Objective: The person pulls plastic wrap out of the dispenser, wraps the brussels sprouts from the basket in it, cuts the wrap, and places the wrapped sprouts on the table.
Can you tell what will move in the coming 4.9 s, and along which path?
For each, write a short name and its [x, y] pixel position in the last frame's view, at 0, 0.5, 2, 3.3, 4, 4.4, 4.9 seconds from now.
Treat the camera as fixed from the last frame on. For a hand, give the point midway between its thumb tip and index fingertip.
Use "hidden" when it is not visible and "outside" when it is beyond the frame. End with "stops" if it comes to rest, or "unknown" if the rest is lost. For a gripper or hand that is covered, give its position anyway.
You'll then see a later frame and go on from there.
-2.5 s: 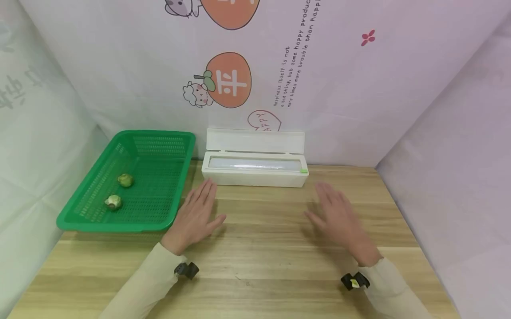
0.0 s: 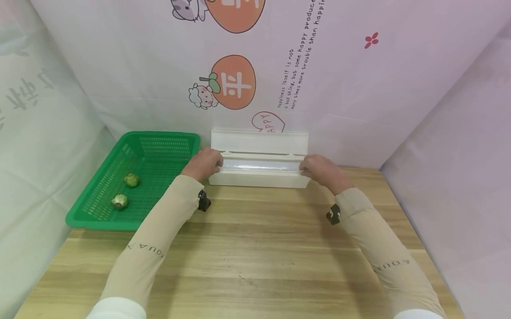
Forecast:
left hand: [226, 168] [225, 169] [221, 157] [222, 156] [224, 161] [226, 158] [226, 154]
right hand: [308, 175] [311, 173] [308, 162] [311, 157] stops

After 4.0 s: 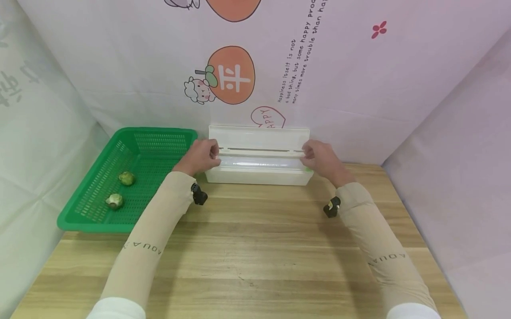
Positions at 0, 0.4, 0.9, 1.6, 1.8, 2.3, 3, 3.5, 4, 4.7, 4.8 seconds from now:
left hand: [223, 158] [224, 155] [224, 151] [223, 150] [223, 149] [220, 147] [216, 146] [214, 146] [211, 143] [207, 139] [206, 139]
right hand: [308, 155] [308, 154] [309, 153] [304, 154] [305, 153] [308, 152] [312, 151] [314, 151] [318, 150] [324, 145] [325, 144]

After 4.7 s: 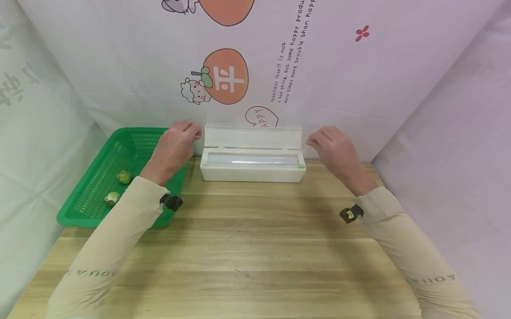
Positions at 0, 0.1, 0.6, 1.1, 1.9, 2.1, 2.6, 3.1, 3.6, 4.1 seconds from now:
clear plastic wrap: [253, 152] [254, 152] [254, 152] [255, 161] [254, 183] [253, 188] [250, 205] [250, 208] [250, 212] [251, 213]
left hand: [203, 136] [202, 136] [197, 135] [191, 150] [180, 187] [178, 196] [185, 221] [189, 235] [192, 244] [199, 249]
right hand: [314, 141] [315, 140] [320, 138] [327, 155] [324, 201] [323, 208] [315, 233] [314, 244] [314, 248] [312, 250]

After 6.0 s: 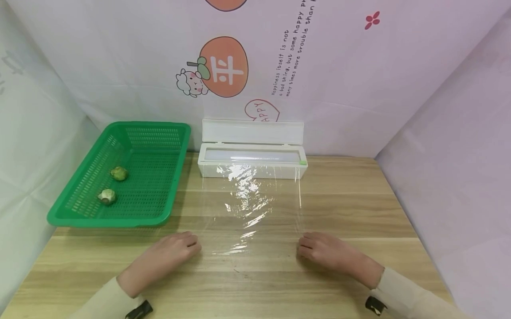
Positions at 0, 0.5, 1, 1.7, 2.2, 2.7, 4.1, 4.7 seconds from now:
right hand: [307, 251] [309, 247] [304, 244] [309, 248] [315, 234] [302, 246] [308, 259] [309, 258]

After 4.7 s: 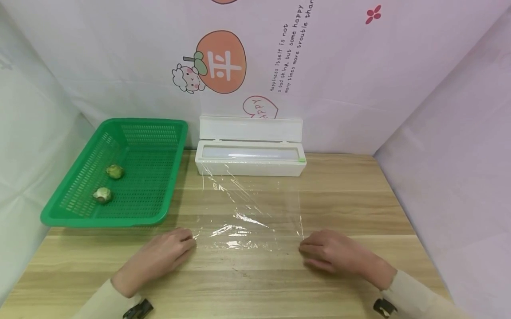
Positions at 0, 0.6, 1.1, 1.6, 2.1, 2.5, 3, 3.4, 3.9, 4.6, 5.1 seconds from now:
left hand: [197, 250] [200, 252] [199, 251] [197, 246] [197, 242] [169, 197] [129, 158] [121, 163] [120, 168] stops
right hand: [307, 256] [308, 256] [312, 248] [303, 239] stops

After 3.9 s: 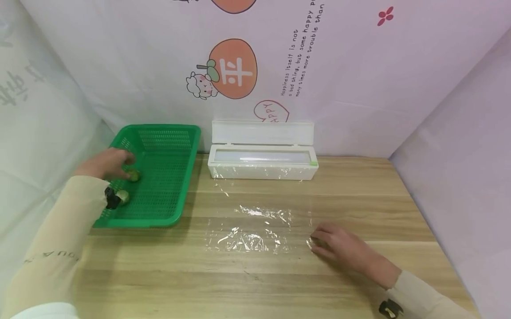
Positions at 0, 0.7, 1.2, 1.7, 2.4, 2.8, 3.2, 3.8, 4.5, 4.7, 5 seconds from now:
green brussels sprout: [133, 175] [135, 173] [136, 172] [134, 169] [143, 160] [159, 158] [181, 166] [216, 204] [253, 229] [257, 233] [259, 236]
left hand: [138, 171] [141, 172] [141, 172] [141, 170] [150, 162] [165, 161] [186, 170] [221, 206] [259, 231] [264, 235] [266, 239]

